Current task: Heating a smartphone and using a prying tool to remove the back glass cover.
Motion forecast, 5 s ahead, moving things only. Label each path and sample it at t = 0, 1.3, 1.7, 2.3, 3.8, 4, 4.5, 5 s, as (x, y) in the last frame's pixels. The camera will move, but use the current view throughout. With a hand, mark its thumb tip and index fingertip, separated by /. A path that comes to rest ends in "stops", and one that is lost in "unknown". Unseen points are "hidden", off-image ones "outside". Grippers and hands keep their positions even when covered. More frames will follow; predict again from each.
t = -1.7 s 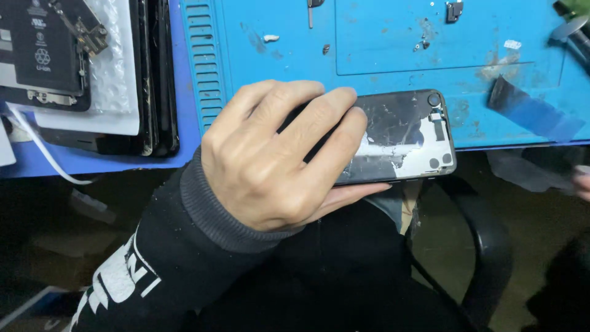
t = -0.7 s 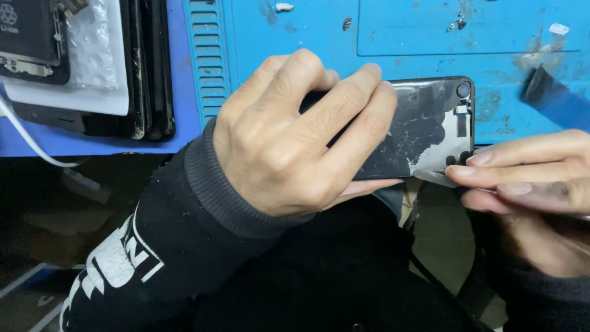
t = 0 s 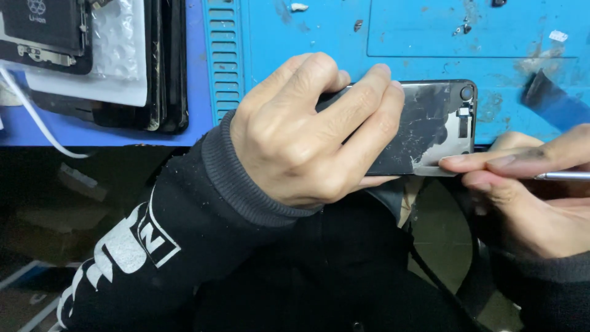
thin metal prying tool: (530, 176) (539, 182) (538, 187) (538, 219) (546, 192) (544, 188) (542, 216) (532, 231)
left hand: (370, 147)/(381, 83) (375, 172)/(390, 92) (376, 169)/(383, 93) (392, 179)/(387, 91) (382, 184)/(386, 102) (386, 184)/(384, 102) (387, 183)/(382, 105) (377, 183)/(382, 101)
right hand: (482, 172)/(498, 164) (494, 168)/(520, 172) (482, 175)/(493, 182) (474, 185)/(483, 200) (493, 171)/(490, 180) (492, 174)/(485, 184) (471, 191)/(467, 185) (471, 189)/(470, 184)

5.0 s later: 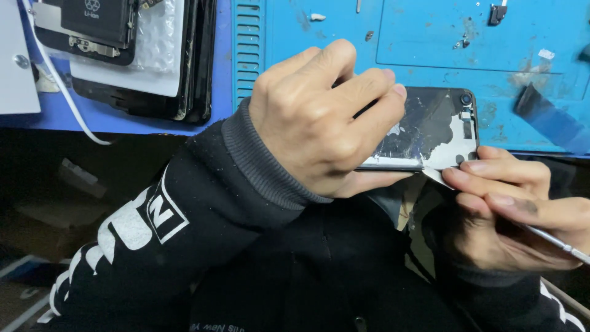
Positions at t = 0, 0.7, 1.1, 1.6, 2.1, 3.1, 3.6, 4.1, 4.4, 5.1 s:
black smartphone with cracked back glass: (397, 130) (402, 131) (399, 130) (401, 133) (398, 132) (398, 133) (396, 133) (393, 136) (394, 137) (383, 146)
thin metal prying tool: (520, 224) (528, 216) (528, 200) (515, 232) (525, 215) (512, 233) (512, 227) (492, 255) (517, 234) (514, 239)
left hand: (382, 174)/(395, 93) (393, 170)/(397, 97) (389, 172)/(395, 99) (385, 177)/(400, 98) (385, 173)/(399, 98) (393, 178)/(395, 99) (393, 175)/(394, 95) (392, 177)/(394, 96) (385, 175)/(394, 100) (381, 189)/(381, 105)
right hand: (466, 185)/(464, 181) (473, 186)/(468, 183) (464, 177)/(461, 180) (456, 182)/(487, 192) (469, 187)/(465, 180) (458, 186)/(476, 188) (456, 188)/(458, 189) (436, 200)/(471, 201) (447, 182)/(477, 183) (438, 185)/(472, 199)

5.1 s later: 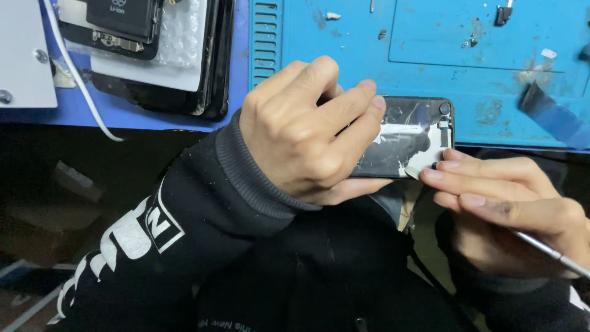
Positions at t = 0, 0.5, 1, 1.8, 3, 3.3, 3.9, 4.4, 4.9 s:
black smartphone with cracked back glass: (376, 138) (374, 139) (369, 134) (366, 129) (372, 124) (377, 126) (382, 126) (381, 128) (375, 123)
thin metal prying tool: (511, 230) (474, 257) (475, 249) (421, 249) (451, 249) (431, 250) (394, 253) (433, 256) (460, 243)
left hand: (376, 181)/(373, 98) (371, 184)/(371, 105) (380, 180)/(367, 108) (386, 144)/(360, 104) (392, 142)/(368, 98) (377, 132)/(366, 104) (387, 116)/(370, 99) (393, 165)/(376, 96) (399, 152)/(371, 93)
right hand: (436, 178)/(469, 191) (421, 199)/(455, 205) (422, 197)/(451, 191) (398, 175)/(416, 194) (411, 185)/(437, 192) (400, 178)/(423, 197) (393, 181)/(396, 194) (406, 183)/(423, 198) (406, 169)/(437, 189)

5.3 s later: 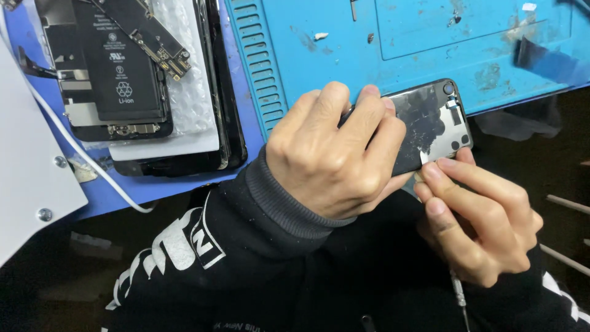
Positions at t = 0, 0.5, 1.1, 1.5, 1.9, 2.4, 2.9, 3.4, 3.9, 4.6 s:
thin metal prying tool: (446, 247) (510, 229) (490, 236) (459, 234) (502, 223) (513, 195) (498, 224) (475, 233) (464, 237) (457, 220)
left hand: (415, 162)/(383, 109) (407, 172)/(375, 110) (395, 158)/(374, 108) (417, 160)/(374, 111) (411, 164)/(376, 110) (407, 163)/(376, 109) (398, 168)/(380, 110) (401, 163)/(377, 107) (386, 133)/(373, 118) (406, 143)/(378, 109)
right hand: (421, 176)/(430, 189) (448, 169)/(477, 176) (429, 182)/(454, 178) (421, 186)/(433, 178) (453, 196)/(466, 173) (450, 166)/(465, 170) (442, 176)/(461, 173) (424, 190)/(448, 185) (420, 187)/(446, 191) (432, 170)/(443, 179)

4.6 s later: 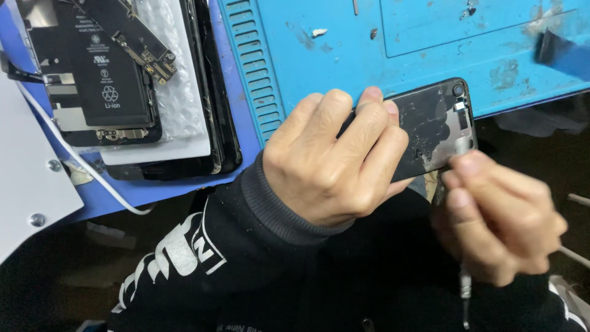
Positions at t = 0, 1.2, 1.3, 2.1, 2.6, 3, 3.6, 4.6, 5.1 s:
black smartphone with cracked back glass: (398, 136) (420, 180) (429, 183) (424, 179) (424, 176) (422, 176) (423, 179) (417, 173) (417, 174)
thin metal prying tool: (465, 232) (549, 182) (562, 167) (543, 177) (539, 176) (530, 184) (524, 198) (526, 187) (518, 202)
left hand: (410, 151)/(381, 113) (347, 200)/(382, 174) (375, 211)/(408, 182) (398, 200)/(412, 198) (387, 216)/(406, 193) (402, 196)/(400, 196) (394, 209)/(401, 201) (389, 211)/(403, 194) (388, 218)/(398, 198)
right hand: (441, 176)/(451, 188) (506, 144)/(554, 147) (514, 139)/(564, 144) (532, 167)/(541, 173) (530, 161)/(498, 164) (506, 170)/(483, 164) (501, 190)/(467, 177) (503, 158)/(489, 163) (504, 191)/(471, 173)

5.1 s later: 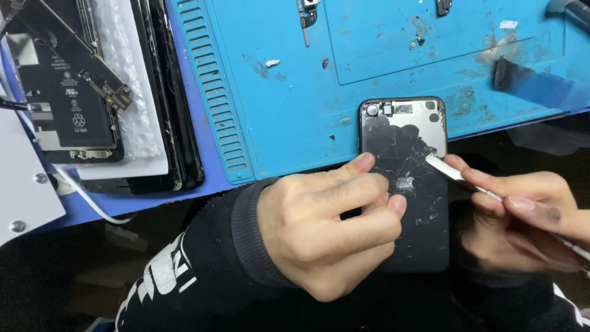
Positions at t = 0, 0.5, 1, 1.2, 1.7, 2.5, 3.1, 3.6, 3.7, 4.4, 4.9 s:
black smartphone with cracked back glass: (404, 184) (403, 184) (401, 180) (401, 179) (400, 181) (396, 178) (394, 178) (395, 178) (396, 177) (395, 169) (394, 167)
thin metal prying tool: (520, 210) (498, 216) (522, 195) (523, 191) (521, 204) (519, 169) (517, 163) (517, 168) (518, 166) (523, 166) (505, 185)
left hand: (375, 227)/(384, 208) (378, 221)/(381, 213) (373, 224)/(378, 207) (370, 228)/(382, 208) (369, 229)/(381, 206) (367, 211)/(382, 194) (368, 208)/(381, 195) (369, 204)/(383, 195) (366, 206)/(382, 195) (363, 228)/(368, 204) (360, 220)/(364, 202)
right hand: (505, 199)/(471, 179) (487, 186)/(490, 166) (502, 166)/(489, 175) (494, 170)/(483, 173) (514, 196)/(467, 178) (498, 151)/(479, 158) (492, 153)/(477, 159) (489, 158)/(518, 155) (485, 157)/(515, 157) (496, 152)/(513, 156) (474, 159)/(467, 167)

